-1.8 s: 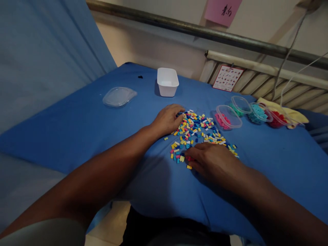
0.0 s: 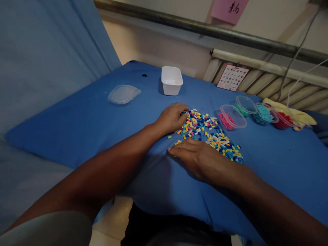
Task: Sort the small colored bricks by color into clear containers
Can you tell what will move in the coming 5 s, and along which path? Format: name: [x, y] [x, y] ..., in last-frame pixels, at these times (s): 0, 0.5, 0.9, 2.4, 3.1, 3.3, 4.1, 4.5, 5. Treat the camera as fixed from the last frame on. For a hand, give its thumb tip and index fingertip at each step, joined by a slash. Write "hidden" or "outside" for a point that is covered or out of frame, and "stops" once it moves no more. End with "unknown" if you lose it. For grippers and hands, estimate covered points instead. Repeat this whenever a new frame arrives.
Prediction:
small pink brick: [176, 152] [177, 154] [219, 119] hidden hidden hidden hidden hidden hidden
left hand: [185, 115]/[190, 112] [186, 115]/[190, 112] [186, 115]/[191, 112] [186, 114]/[190, 111] [186, 115]/[190, 111] [186, 115]/[191, 111] [178, 92]/[176, 105] [180, 95]/[178, 107] [181, 96]/[180, 109]
right hand: [182, 159]/[169, 157] [186, 160]/[176, 159] [219, 126]/[216, 126] unknown

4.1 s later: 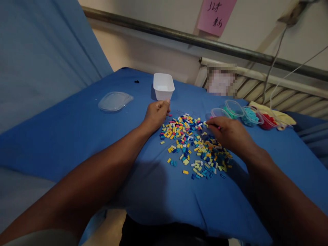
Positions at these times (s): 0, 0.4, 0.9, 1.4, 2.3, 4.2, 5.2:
pile of mixed colored bricks: [196, 145] [196, 145] [196, 145] [196, 145] [196, 145] [200, 141] [205, 150]
left hand: [169, 99]/[168, 111] [172, 101]/[171, 113] [173, 103]/[172, 115] [174, 104]/[173, 116] [175, 110]/[175, 114] [237, 177]/[220, 147] [187, 134]/[187, 139]
right hand: [210, 125]/[205, 123] [201, 129]/[198, 130] [203, 121]/[202, 120] [199, 121]/[198, 120] [234, 121]/[229, 119] [224, 138]/[219, 137] [225, 137]/[220, 138]

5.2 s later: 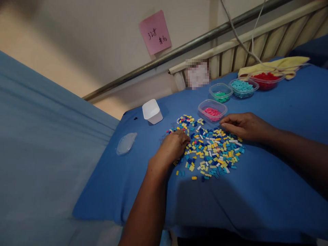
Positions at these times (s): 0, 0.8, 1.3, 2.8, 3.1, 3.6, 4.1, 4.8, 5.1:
small pink brick: hidden [191, 143] [198, 140] [209, 107] hidden hidden hidden hidden hidden
left hand: [186, 141]/[190, 145] [188, 144]/[190, 146] [196, 140]/[199, 141] [207, 107]/[208, 107] [206, 107]/[207, 106] [172, 113]/[174, 112] [167, 139]/[172, 136] [170, 137]/[176, 136] [168, 140]/[174, 137]

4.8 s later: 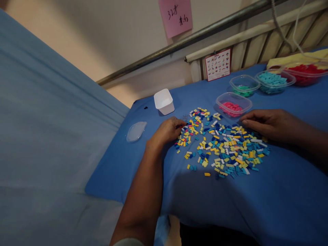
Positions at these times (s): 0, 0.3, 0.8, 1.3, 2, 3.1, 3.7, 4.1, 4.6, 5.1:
small pink brick: [184, 127] [183, 127] [183, 127] [180, 128] [224, 93] hidden hidden hidden hidden hidden
left hand: [181, 128]/[187, 128] [179, 131]/[185, 129] [179, 131]/[184, 129] [177, 132]/[179, 131] [220, 95]/[221, 93] [174, 146]/[177, 145] [174, 146]/[181, 143] [173, 147]/[180, 144] [177, 141]/[177, 142] [184, 140]/[186, 144]

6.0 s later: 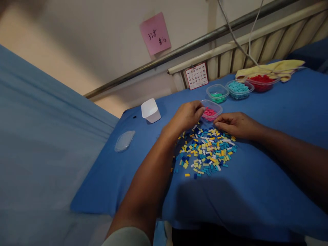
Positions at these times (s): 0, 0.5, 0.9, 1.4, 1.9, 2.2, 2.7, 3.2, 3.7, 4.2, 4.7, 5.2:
left hand: [205, 109]/[204, 111] [168, 135]/[172, 136] [171, 137]/[175, 137] [171, 133]/[176, 133] [174, 130]/[175, 131] [173, 124]/[174, 124] [197, 108]/[198, 105] [175, 140]/[177, 142] [173, 131]/[178, 129] [178, 128]/[182, 130] [187, 117]/[190, 117] [178, 114]/[181, 113]

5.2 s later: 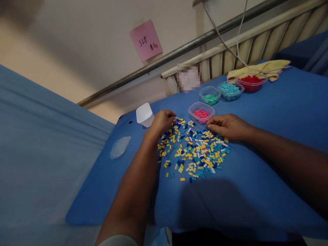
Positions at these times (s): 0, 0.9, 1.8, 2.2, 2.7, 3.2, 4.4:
left hand: [172, 118]/[176, 116] [175, 123]/[178, 122] [185, 109]/[187, 108] [178, 122]/[180, 122] [177, 125]/[179, 124] [191, 106]/[192, 101] [184, 160]/[174, 143]
right hand: [207, 129]/[208, 131] [208, 128]/[208, 131] [207, 128]/[208, 130] [207, 127]/[207, 130] [208, 128]/[208, 131] [208, 128]/[208, 131] [206, 153]/[199, 139]

